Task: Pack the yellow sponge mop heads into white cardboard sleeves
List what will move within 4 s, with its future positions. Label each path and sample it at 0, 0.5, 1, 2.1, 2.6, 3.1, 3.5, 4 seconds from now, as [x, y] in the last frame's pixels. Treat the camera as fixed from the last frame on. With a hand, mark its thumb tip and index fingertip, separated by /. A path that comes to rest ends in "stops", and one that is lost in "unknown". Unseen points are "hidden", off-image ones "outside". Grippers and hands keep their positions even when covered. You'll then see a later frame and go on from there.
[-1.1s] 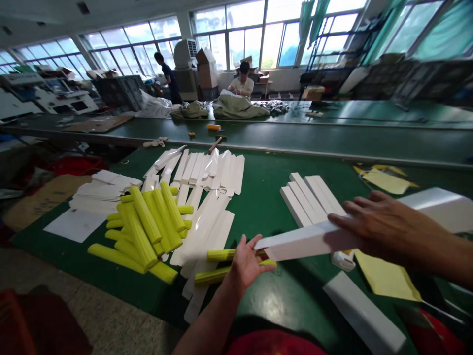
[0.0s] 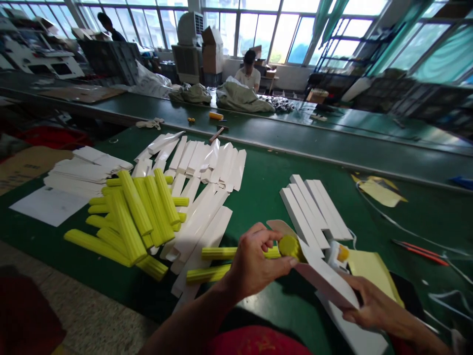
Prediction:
white cardboard sleeve: [323, 275] [319, 274] [314, 276] [329, 299] [384, 265] [376, 255] [367, 262] [365, 264]
yellow sponge mop head: [290, 248] [304, 268] [295, 254] [250, 220] [252, 220] [253, 221] [249, 224] [254, 220]
left hand: [293, 261]/[285, 240] [297, 281]/[294, 257] [306, 279]/[283, 234] [209, 179]/[203, 182] unknown
right hand: [345, 312]/[324, 286] [327, 305]/[307, 267] [318, 303]/[305, 281] [340, 319]/[320, 297] [390, 299]/[337, 262] [391, 294]/[321, 237] [391, 297]/[314, 231] [391, 277]/[324, 228]

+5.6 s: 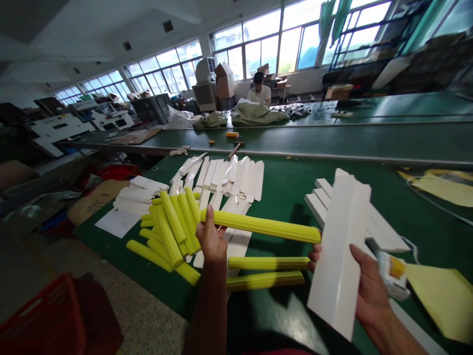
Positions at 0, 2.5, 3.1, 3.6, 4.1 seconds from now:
white cardboard sleeve: [340, 254] [344, 256] [346, 257] [342, 257] [358, 261]
yellow sponge mop head: [259, 226] [202, 198] stops
yellow sponge mop head: [269, 263] [269, 263] [269, 263] [276, 258] [303, 254]
left hand: [211, 206]/[211, 209] [185, 189]/[176, 191] [240, 254]/[238, 241] [251, 262]/[253, 248] [312, 265]/[307, 245]
right hand: [342, 247]/[324, 239] [337, 268]/[331, 270] [339, 270]/[334, 266] [336, 268]/[329, 268] [351, 272]/[336, 259]

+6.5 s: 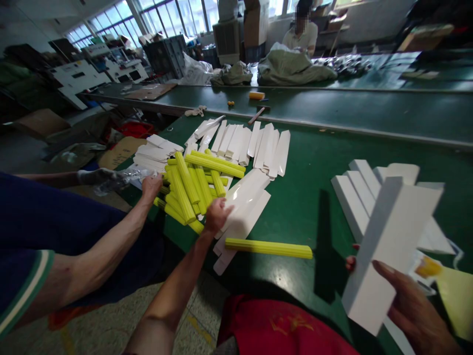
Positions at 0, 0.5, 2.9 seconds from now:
white cardboard sleeve: [388, 254] [388, 255] [356, 240]
yellow sponge mop head: [268, 248] [280, 243] hidden
left hand: [233, 209]/[227, 202] [286, 244]/[284, 243] [260, 223]/[268, 218]
right hand: [370, 258]/[360, 250] [368, 260]/[358, 249] [351, 267]/[338, 252]

